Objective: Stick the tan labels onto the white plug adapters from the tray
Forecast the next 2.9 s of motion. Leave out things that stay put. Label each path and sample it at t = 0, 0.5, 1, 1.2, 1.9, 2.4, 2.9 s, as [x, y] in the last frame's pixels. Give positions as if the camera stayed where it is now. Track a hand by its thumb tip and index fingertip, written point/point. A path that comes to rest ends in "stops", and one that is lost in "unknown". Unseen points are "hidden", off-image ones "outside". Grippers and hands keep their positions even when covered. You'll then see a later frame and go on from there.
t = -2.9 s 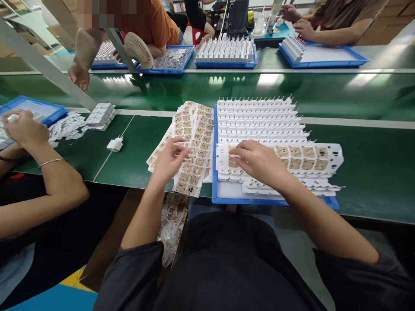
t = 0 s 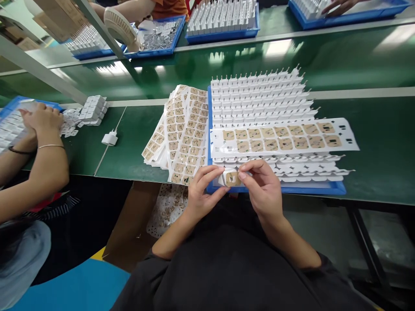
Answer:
white plug adapter: [227, 178] [226, 179] [223, 178] [223, 179] [216, 178] [167, 171] [107, 143]
tan label: [232, 179] [229, 180] [225, 178] [224, 181] [221, 183] [184, 214] hidden
left hand: [226, 187]/[223, 169] [225, 186]/[223, 171] [224, 185]/[220, 171] [223, 186]/[216, 174] [220, 186]/[212, 183] [170, 177]/[154, 167] [109, 137]/[106, 146]
right hand: [240, 172]/[243, 172] [235, 173]/[239, 171] [227, 174]/[232, 167] [230, 170]/[224, 169] [225, 178]/[221, 172] [179, 210]/[175, 212] [175, 214]/[171, 212]

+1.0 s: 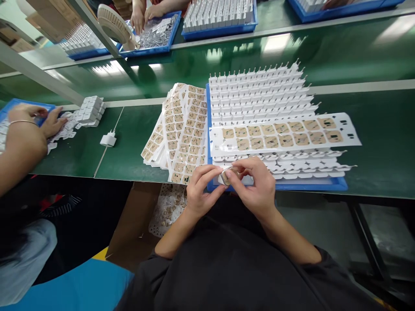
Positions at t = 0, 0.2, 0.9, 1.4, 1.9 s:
white plug adapter: [224, 177] [224, 178] [217, 177] [167, 171] [105, 144]
tan label: [226, 177] [225, 179] [221, 182] [181, 215] hidden
left hand: [225, 184]/[221, 170] [224, 185]/[216, 173] [221, 185]/[213, 183] [170, 178]/[154, 168] [107, 138]/[105, 147]
right hand: [228, 173]/[232, 165] [230, 169]/[224, 167] [226, 177]/[221, 171] [180, 210]/[176, 212] [176, 213]/[173, 212]

